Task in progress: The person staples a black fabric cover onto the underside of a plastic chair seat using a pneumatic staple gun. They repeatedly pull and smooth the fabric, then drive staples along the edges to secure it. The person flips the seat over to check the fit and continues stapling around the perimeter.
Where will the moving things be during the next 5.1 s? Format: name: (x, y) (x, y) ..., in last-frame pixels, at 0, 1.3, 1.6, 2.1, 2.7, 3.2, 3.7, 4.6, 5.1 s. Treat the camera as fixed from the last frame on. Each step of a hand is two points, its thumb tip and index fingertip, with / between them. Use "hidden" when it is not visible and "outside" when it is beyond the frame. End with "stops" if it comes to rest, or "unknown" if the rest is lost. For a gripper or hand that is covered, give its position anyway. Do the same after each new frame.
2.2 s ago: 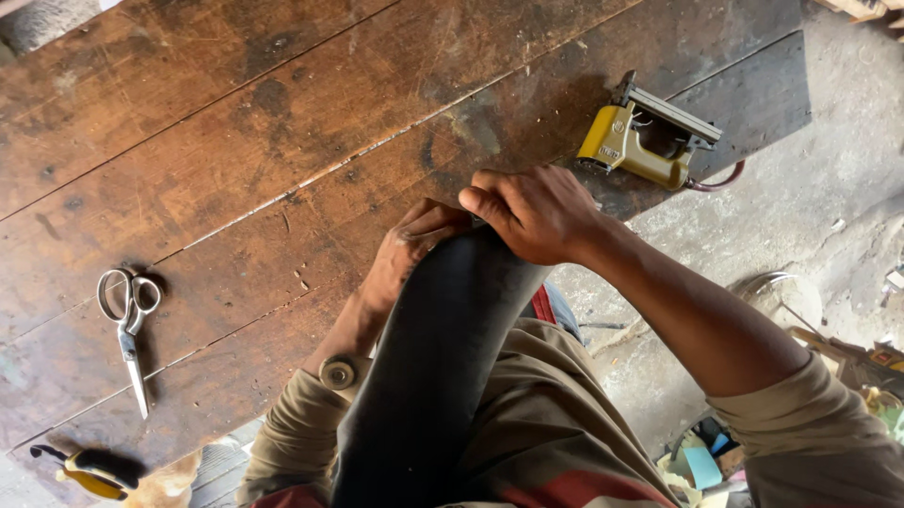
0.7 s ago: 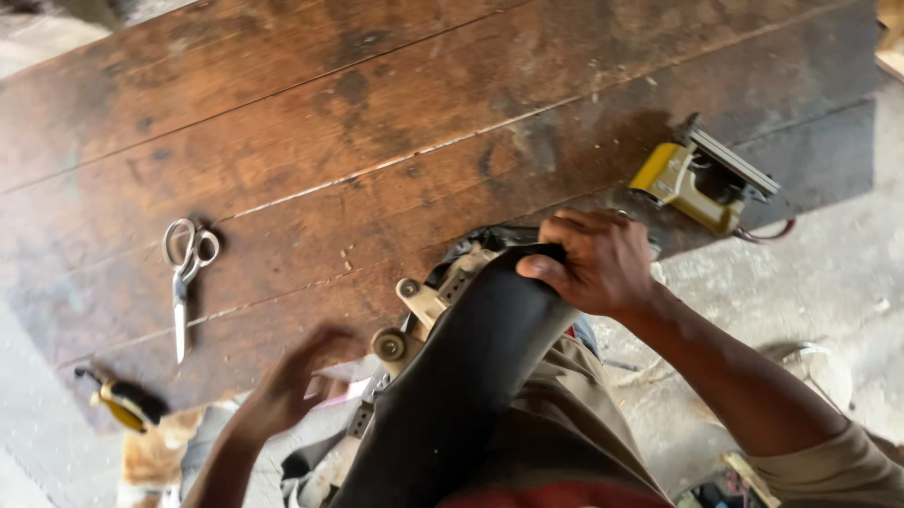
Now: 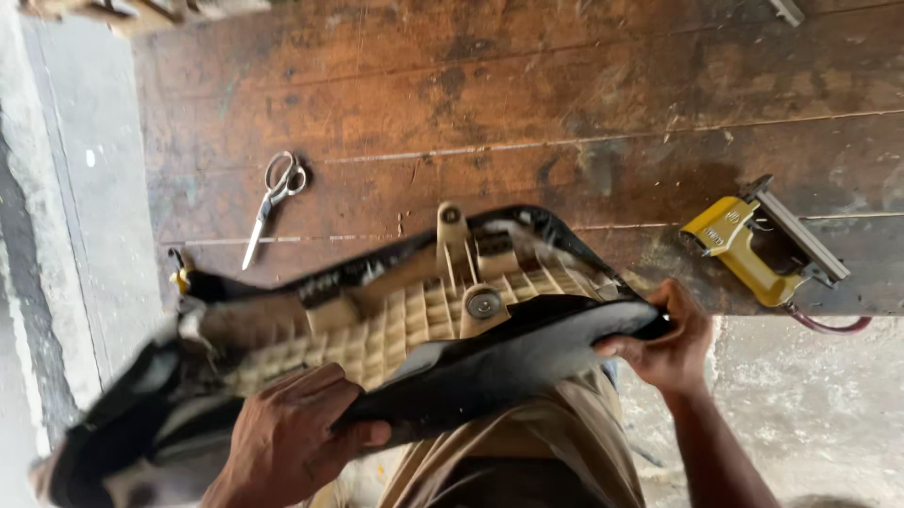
plastic seat with black cover: (360, 360) (392, 275) (389, 279) (384, 282) (387, 292) (387, 306) (391, 308) (397, 298) (399, 300)
yellow pneumatic staple gun: (760, 247) (760, 247) (760, 247) (765, 246) (696, 381) (685, 367) (672, 385) (695, 429) (660, 423)
left hand: (380, 426)/(338, 408) (564, 369)/(546, 349) (557, 365)/(546, 354) (563, 367)/(546, 361) (582, 371)/(573, 372) (584, 373)/(580, 375) (588, 379)/(585, 375) (594, 398)/(575, 386) (584, 385)/(582, 382)
right hand: (599, 339)/(644, 309) (567, 371)/(580, 355) (567, 370)/(578, 355) (692, 274)/(765, 218) (657, 385)/(668, 375) (656, 379)/(670, 390) (643, 401)/(651, 390) (661, 454)/(690, 435) (621, 442)/(648, 433)

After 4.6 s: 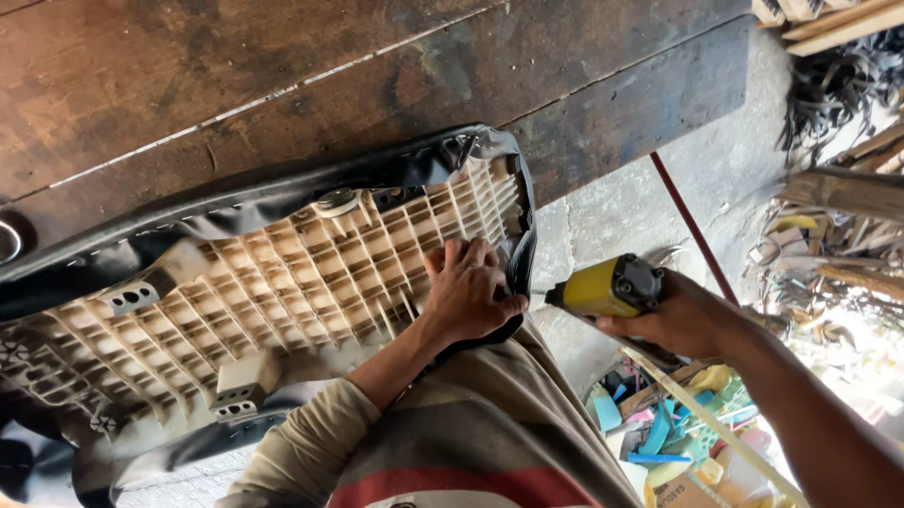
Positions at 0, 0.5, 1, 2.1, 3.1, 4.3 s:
plastic seat with black cover: (261, 303) (264, 303) (249, 295) (241, 283) (172, 98) (235, 90)
yellow pneumatic staple gun: (621, 299) (595, 309) (620, 283) (650, 83) (619, 105) (619, 105)
left hand: (521, 305)/(497, 301) (505, 296)/(500, 294) (497, 292)/(493, 281) (226, 420)/(243, 395) (161, 239)/(164, 229) (464, 249)/(441, 181)
right hand: (596, 328)/(602, 294) (563, 336)/(573, 310) (595, 311)/(604, 283) (598, 109)/(632, 45) (483, 242)/(468, 229) (463, 233)/(456, 216)

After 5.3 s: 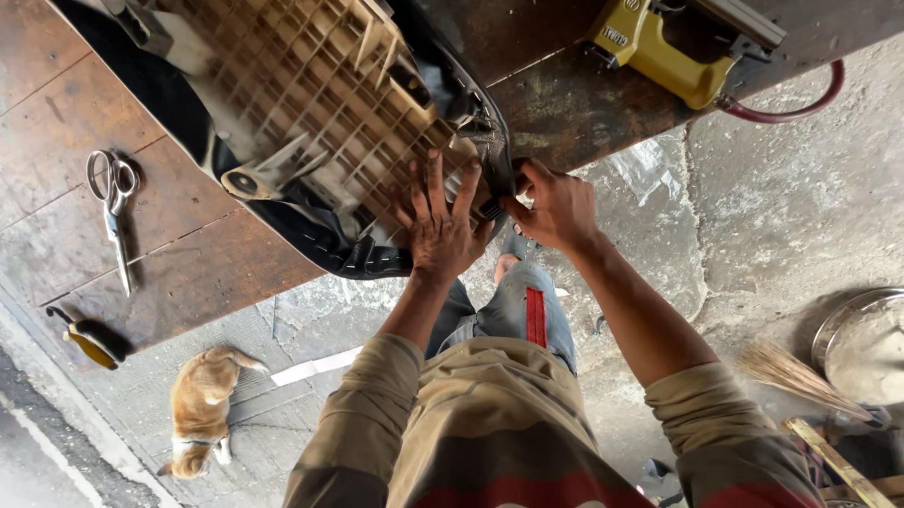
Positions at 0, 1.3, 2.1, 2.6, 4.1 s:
plastic seat with black cover: (308, 96) (380, 88) (398, 112) (389, 106) (301, 95)
yellow pneumatic staple gun: (678, 42) (658, 148) (615, 222) (609, 231) (548, 267)
left hand: (491, 220)/(473, 157) (519, 208)/(525, 146) (513, 190)/(525, 138) (525, 208)/(528, 150) (491, 220)/(477, 155)
right hand: (499, 200)/(515, 175) (623, 182)/(642, 106) (588, 248)/(605, 204) (575, 252)/(593, 208) (526, 264)/(528, 268)

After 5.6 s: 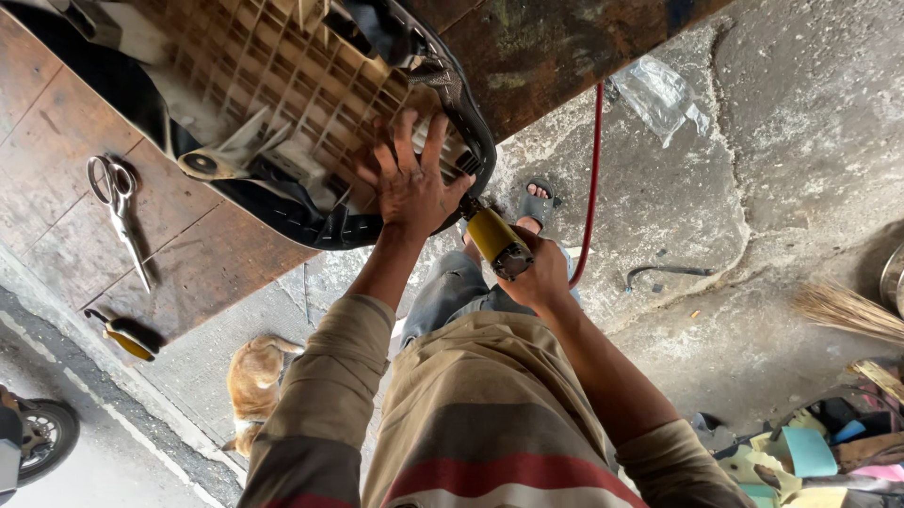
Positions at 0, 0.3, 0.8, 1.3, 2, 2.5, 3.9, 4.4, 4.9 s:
plastic seat with black cover: (261, 78) (258, 67) (254, 69) (265, 77) (266, 81) (267, 79) (184, 46) stops
yellow pneumatic staple gun: (501, 243) (505, 245) (533, 240) (514, 227) (499, 253) (497, 248) outside stops
left hand: (474, 182)/(436, 111) (474, 179)/(436, 109) (469, 193)/(446, 110) (461, 195)/(452, 115) (461, 194)/(446, 113) (467, 197)/(454, 118) (275, 350)/(261, 341) unknown
right hand: (498, 263)/(501, 236) (498, 262)/(502, 238) (521, 254)/(533, 229) (511, 242)/(516, 219) (480, 263)/(485, 250) (484, 265)/(489, 256) (603, 89)/(606, 58) (569, 347)/(584, 341) (543, 254)/(550, 235)

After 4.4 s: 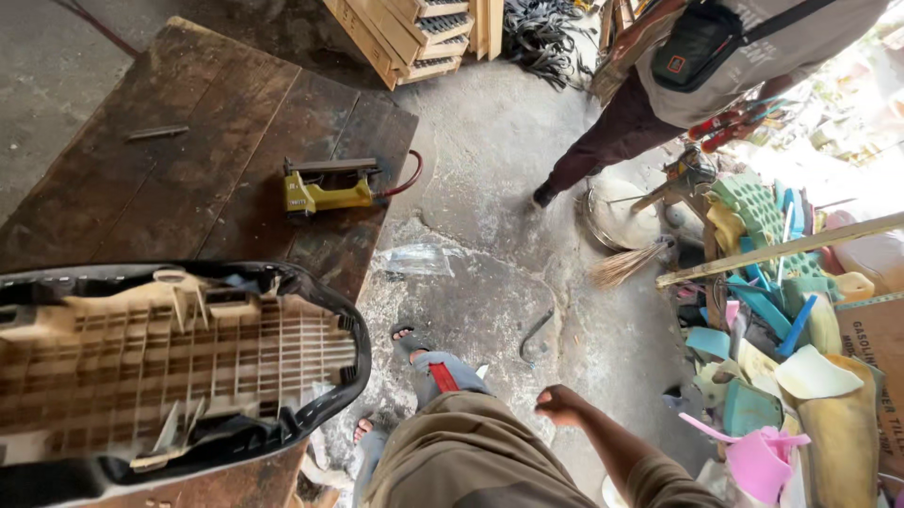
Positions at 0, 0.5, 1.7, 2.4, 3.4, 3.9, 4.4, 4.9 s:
plastic seat with black cover: (155, 374) (155, 374) (134, 383) (125, 391) (143, 386) (148, 387) (142, 388) (134, 388)
yellow and black pliers: hidden hidden (422, 364) (413, 356) (415, 352) (406, 359) (403, 365) (460, 355)
right hand: (519, 406)/(523, 396) (434, 350)/(428, 338) (423, 377)/(412, 367) (424, 371)/(419, 372) (428, 365)/(417, 364) (414, 371)/(416, 369) (402, 376)/(411, 397) (479, 366)/(462, 360)

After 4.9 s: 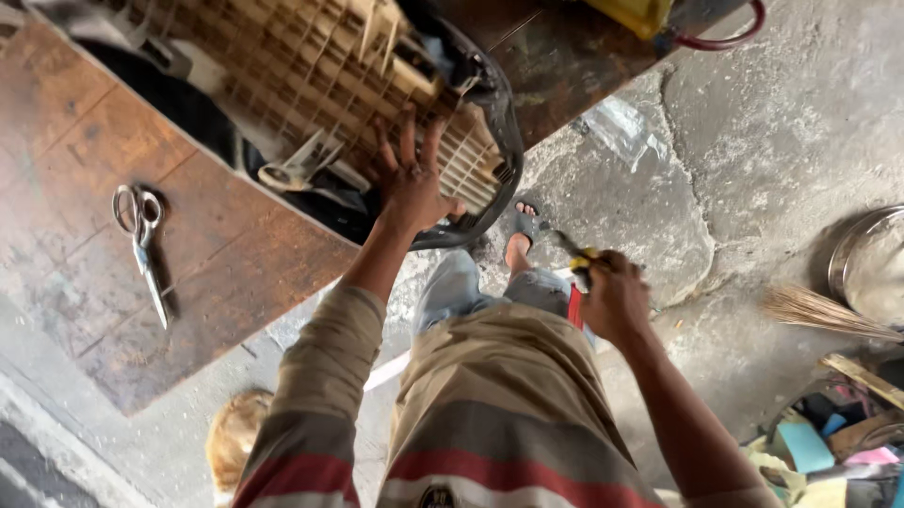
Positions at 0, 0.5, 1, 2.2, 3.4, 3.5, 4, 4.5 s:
plastic seat with black cover: (297, 82) (306, 87) (295, 88) (293, 93) (310, 119) (311, 119) (289, 123) (278, 124)
yellow pneumatic staple gun: (636, 14) (636, 14) (636, 14) (636, 14) outside outside (582, 218) (545, 225)
yellow and black pliers: (582, 262) (524, 236) (521, 237) (575, 128) (557, 73) stops
left hand: (465, 208)/(440, 119) (466, 209)/(434, 117) (469, 206)/(441, 117) (498, 221)/(475, 137) (495, 218)/(483, 147) (494, 219)/(483, 148) (492, 227)/(473, 157) (483, 239)/(466, 162)
right hand: (590, 291)/(581, 272) (519, 269)/(529, 249) (520, 266)/(531, 263) (573, 166)/(575, 117) (579, 26)/outside (592, 30)/outside (571, 251)/(569, 219) (524, 264)/(522, 232)

